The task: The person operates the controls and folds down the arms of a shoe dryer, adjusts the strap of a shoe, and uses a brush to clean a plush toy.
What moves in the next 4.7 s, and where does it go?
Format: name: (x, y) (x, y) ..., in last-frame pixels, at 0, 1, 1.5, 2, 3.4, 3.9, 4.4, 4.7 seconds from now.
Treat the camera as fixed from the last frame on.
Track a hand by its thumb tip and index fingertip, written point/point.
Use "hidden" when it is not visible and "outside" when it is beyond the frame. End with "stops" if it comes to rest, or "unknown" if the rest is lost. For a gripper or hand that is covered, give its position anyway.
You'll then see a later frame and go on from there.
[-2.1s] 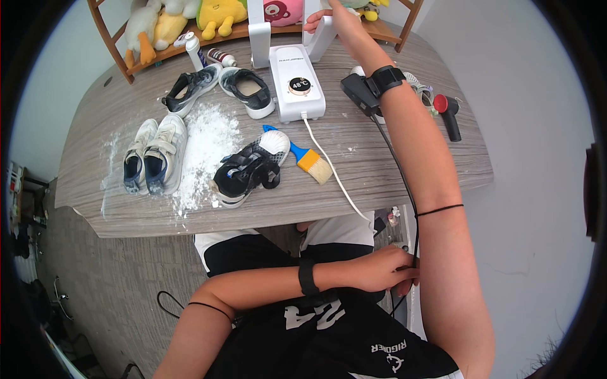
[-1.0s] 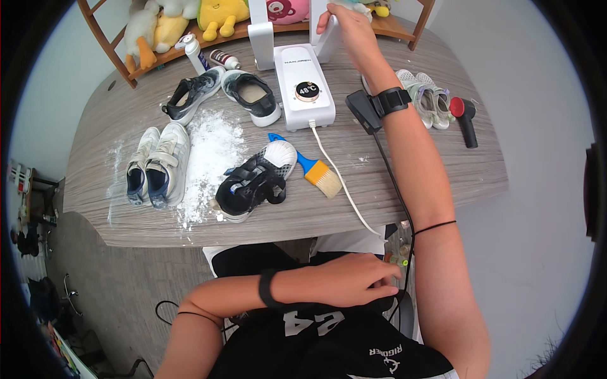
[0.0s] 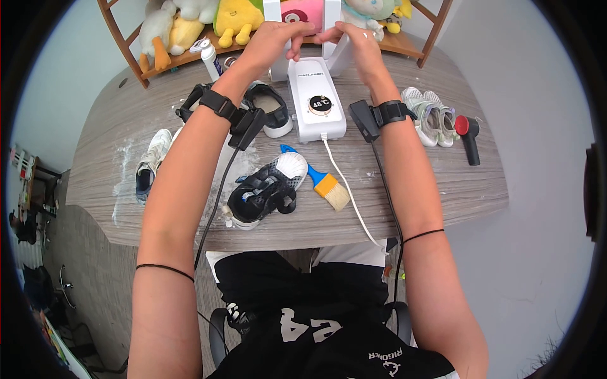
white folding shoe dryer: (316, 97) (315, 97) (316, 96) (316, 96) (318, 99) (318, 99) (317, 102) (316, 116)
left hand: (313, 26)/(300, 50) (301, 26)/(294, 49) (302, 25)/(292, 49) (302, 24)/(293, 49) (353, 55)/(348, 14) (347, 63)/(345, 26) (341, 73)/(349, 34) (338, 85)/(355, 46)
right hand: (343, 24)/(328, 35) (349, 75)/(320, 76) (345, 103)/(330, 80) (335, 107)/(339, 86) unknown

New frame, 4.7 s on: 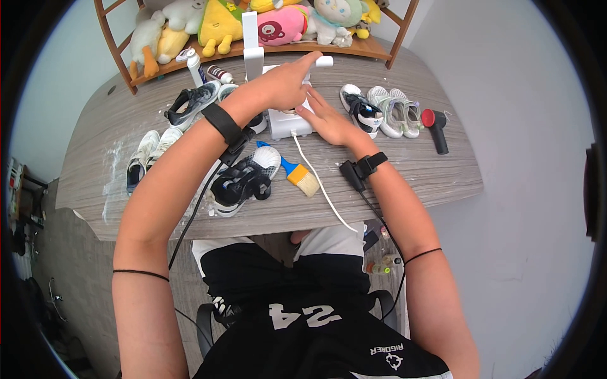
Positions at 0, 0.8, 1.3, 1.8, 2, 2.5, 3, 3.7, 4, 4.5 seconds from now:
white folding shoe dryer: (287, 114) (284, 89) (285, 87) (284, 86) (283, 86) (284, 96) stops
left hand: (305, 85)/(319, 51) (312, 117)/(323, 88) (309, 124)/(327, 94) (300, 115)/(321, 97) (302, 120)/(317, 98) (284, 127)/(282, 99) (270, 136)/(273, 103) stops
right hand: (298, 109)/(307, 88) (305, 114)/(303, 101) (302, 116)/(303, 115) (295, 112)/(301, 108) (295, 113)/(301, 99) (319, 81)/(315, 117) (307, 91)/(309, 119) (310, 91)/(311, 127) (307, 93)/(309, 124) (306, 96)/(306, 124)

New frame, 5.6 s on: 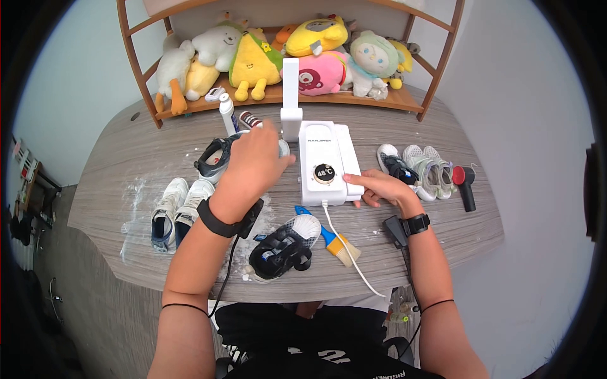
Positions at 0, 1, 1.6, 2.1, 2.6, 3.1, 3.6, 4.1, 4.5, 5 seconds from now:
white folding shoe dryer: (324, 161) (343, 169) stops
left hand: (291, 165)/(270, 134) (315, 122)/(306, 127) (327, 154)/(309, 148) (327, 203)/(310, 191) (322, 211)/(310, 199) (317, 209)/(306, 201) (320, 210)/(307, 203) (319, 214)/(305, 209) (322, 211)/(316, 194) (324, 84)/(314, 49)
right hand: (344, 176)/(350, 197) (348, 169)/(363, 169) (348, 168)/(364, 169) (350, 168)/(363, 168) (350, 169)/(364, 169) (349, 169)/(363, 169) (349, 168)/(362, 169) (349, 170)/(363, 169) (352, 170)/(366, 171) (354, 171)/(362, 174)

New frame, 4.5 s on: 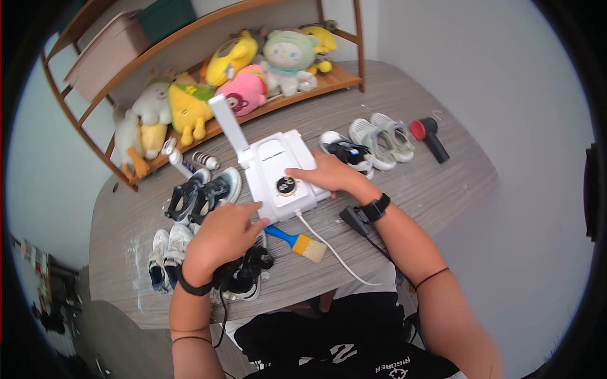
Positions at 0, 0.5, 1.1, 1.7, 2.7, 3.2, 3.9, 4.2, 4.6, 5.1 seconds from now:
left hand: (264, 221)/(259, 207) (230, 108)/(212, 81) (237, 105)/(228, 103) (236, 106)/(227, 102) (232, 108)/(224, 104) (237, 119)/(228, 114) (270, 194)/(246, 156) (284, 212)/(249, 164) (278, 194)/(244, 166) (280, 137)/(281, 145)

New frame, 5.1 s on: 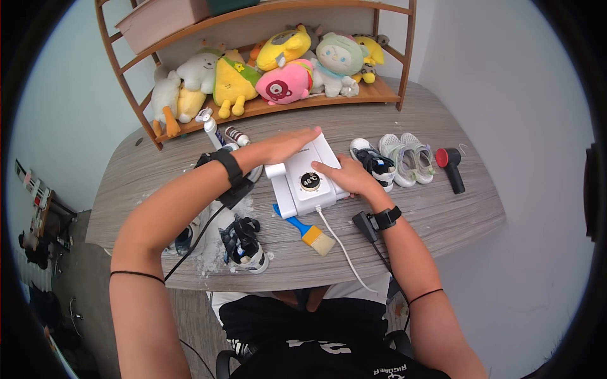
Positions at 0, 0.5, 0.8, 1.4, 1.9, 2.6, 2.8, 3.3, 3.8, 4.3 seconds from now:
black strap sneaker with white toe: (243, 242) (243, 242) (243, 242) (243, 242) (243, 242) (243, 242) (243, 242) (243, 242) (230, 238) (225, 211)
left hand: (319, 132)/(315, 140) (324, 166)/(321, 150) (323, 170)/(323, 151) (317, 164)/(322, 155) (297, 204)/(301, 174) outside outside (269, 325)/(257, 321) (249, 271)/(236, 267) (222, 236)/(216, 224)

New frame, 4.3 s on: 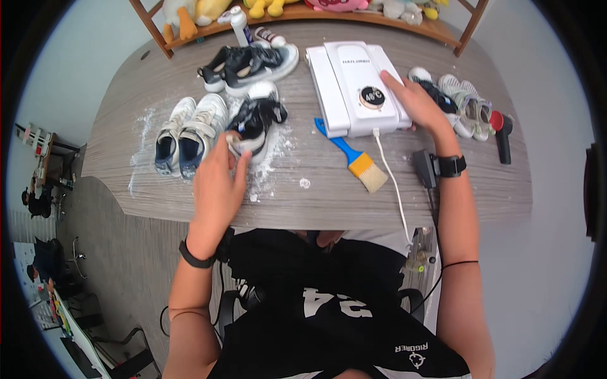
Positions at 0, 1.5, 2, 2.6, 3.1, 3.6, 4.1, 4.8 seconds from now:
black strap sneaker with white toe: (254, 119) (255, 105) stops
left hand: (245, 154)/(238, 138) (353, 127)/(358, 86) (346, 124)/(359, 92) (347, 127)/(358, 92) (354, 134)/(351, 70) (381, 124)/(370, 74) unknown
right hand: (382, 73)/(389, 90) (385, 72)/(391, 91) (390, 66)/(397, 76) (384, 74)/(397, 77) (392, 67)/(402, 91) (385, 86)/(405, 97) (380, 96)/(401, 87) (396, 81)/(409, 72)

